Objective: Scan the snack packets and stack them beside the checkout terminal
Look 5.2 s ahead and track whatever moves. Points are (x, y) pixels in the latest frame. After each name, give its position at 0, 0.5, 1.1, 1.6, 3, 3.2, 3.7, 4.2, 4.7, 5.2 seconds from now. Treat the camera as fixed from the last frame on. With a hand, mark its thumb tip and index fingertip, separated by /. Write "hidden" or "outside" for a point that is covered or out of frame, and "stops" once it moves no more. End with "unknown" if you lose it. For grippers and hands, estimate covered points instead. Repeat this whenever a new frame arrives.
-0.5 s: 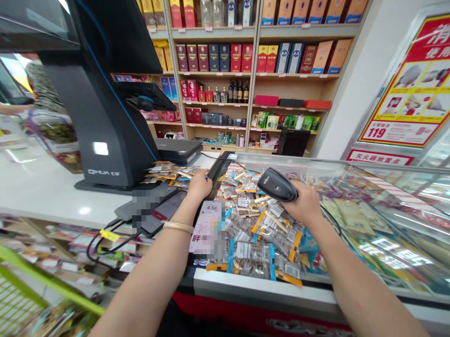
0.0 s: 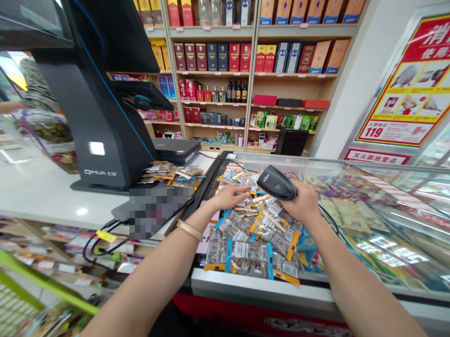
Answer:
orange-edged snack packet: hidden (234, 163) (232, 162) (184, 170) hidden hidden hidden hidden hidden hidden
cream-edged snack packet: hidden hidden hidden hidden (236, 176) (241, 178) (213, 162) hidden hidden hidden
cream-edged snack packet: hidden hidden hidden hidden hidden hidden hidden hidden (240, 197) (235, 179)
left hand: (247, 196)/(251, 190) (235, 179)/(233, 177) (230, 174)/(229, 171) (189, 172)/(179, 161) (234, 183)/(232, 164) (236, 184)/(236, 173) (216, 167)/(210, 165) (198, 165)/(195, 166) (241, 203)/(231, 194) (234, 179)/(228, 176)

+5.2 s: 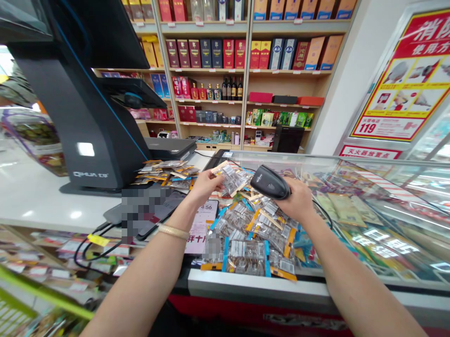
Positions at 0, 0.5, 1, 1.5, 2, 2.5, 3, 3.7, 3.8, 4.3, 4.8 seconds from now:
cream-edged snack packet: (231, 178) (229, 172) (209, 161) (154, 163) (154, 163) (154, 163) (154, 163) (154, 163) (154, 163) hidden hidden
clear snack packet: hidden hidden hidden hidden hidden (226, 190) (229, 178) (230, 173) (229, 172) (173, 164) hidden
left hand: (230, 178)/(224, 175) (228, 174)/(223, 170) (208, 164)/(205, 167) (198, 166)/(196, 164) (226, 199)/(225, 187) (228, 201)/(220, 190) (228, 188)/(222, 172) (229, 184)/(224, 161) (227, 181)/(220, 159) (184, 164)/(159, 152) (224, 185)/(223, 185)
right hand: (274, 194)/(273, 187) (272, 193)/(270, 184) (274, 194)/(273, 186) (274, 194)/(273, 186) (273, 195)/(272, 188) (273, 195)/(272, 187) (272, 195)/(270, 187) stops

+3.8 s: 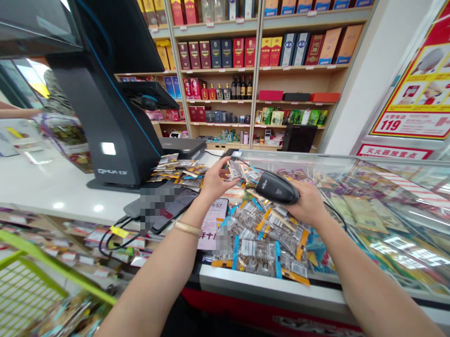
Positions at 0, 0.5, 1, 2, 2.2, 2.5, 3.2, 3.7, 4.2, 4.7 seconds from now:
clear snack packet: (239, 170) (184, 163) hidden hidden hidden hidden hidden hidden hidden hidden
blue-edged snack packet: hidden hidden hidden (239, 174) (235, 167) (233, 164) (191, 149) hidden hidden hidden
orange-edged snack packet: hidden hidden hidden (251, 213) (251, 213) (251, 213) (251, 213) (251, 213) (250, 208) (239, 175)
left hand: (237, 179)/(229, 158) (195, 163)/(172, 151) (234, 184)/(233, 183) (234, 171)/(226, 173) (230, 167)/(222, 171) (233, 170)/(225, 171) (198, 155)/(194, 158) (241, 191)/(239, 189) (244, 216)/(243, 200) (238, 179)/(234, 174)

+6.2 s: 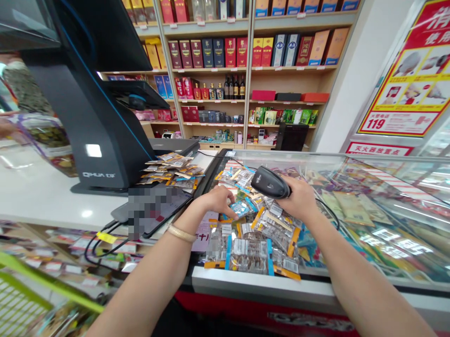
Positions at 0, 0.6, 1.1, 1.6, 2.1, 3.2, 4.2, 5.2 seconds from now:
blue-edged snack packet: (240, 207) (232, 176) (232, 170) (234, 171) (235, 171) (164, 163) hidden hidden
orange-edged snack packet: (217, 243) (217, 243) (217, 243) (217, 243) (217, 243) (217, 243) (233, 179) hidden
left hand: (235, 219)/(232, 206) (233, 178)/(229, 173) (232, 183)/(230, 164) (234, 179)/(232, 171) (235, 176)/(231, 171) (237, 220)/(236, 214) (223, 172)/(219, 174) (220, 166)/(218, 164)

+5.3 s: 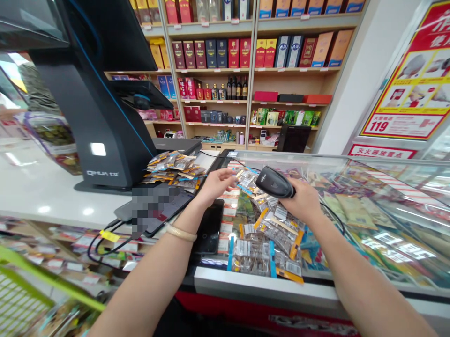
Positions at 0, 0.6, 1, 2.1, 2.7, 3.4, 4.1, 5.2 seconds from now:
orange-edged snack packet: (278, 230) (275, 213) (236, 171) hidden hidden hidden hidden hidden
blue-edged snack packet: (252, 256) (252, 256) (252, 256) (252, 256) (251, 256) (240, 180) (196, 149) hidden
orange-edged snack packet: hidden (258, 234) (258, 234) (258, 234) (258, 234) (258, 234) (258, 234) (248, 210)
left hand: (237, 180)/(236, 177) (262, 209)/(253, 211) (228, 168)/(222, 172) (226, 168)/(223, 168) (243, 255)/(240, 244) (235, 174)/(231, 177) (200, 155)/(201, 159) (243, 216)/(242, 204)

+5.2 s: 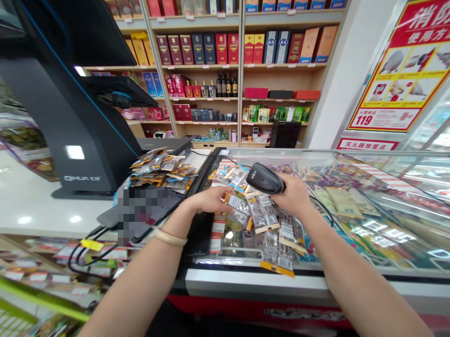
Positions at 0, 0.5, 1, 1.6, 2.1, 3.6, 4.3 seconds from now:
black barcode scanner: (266, 179) (262, 183) (263, 184) (263, 182) (263, 181) (261, 182) (258, 189)
orange-edged snack packet: (238, 209) (226, 178) (212, 171) (140, 199) (146, 199) hidden hidden
cream-edged snack packet: (264, 213) (264, 213) (264, 213) (264, 213) (264, 213) (247, 221) (223, 193)
left hand: (235, 215)/(234, 202) (226, 184)/(220, 176) (209, 174)/(201, 163) (141, 200)/(128, 204) (149, 206)/(121, 185) (242, 220)/(242, 196) (220, 192)/(215, 183)
right hand: (271, 190)/(268, 180) (266, 192)/(264, 181) (267, 193)/(264, 184) (266, 192)/(265, 183) (268, 191)/(266, 182) (267, 194)/(263, 185) (265, 198)/(259, 190)

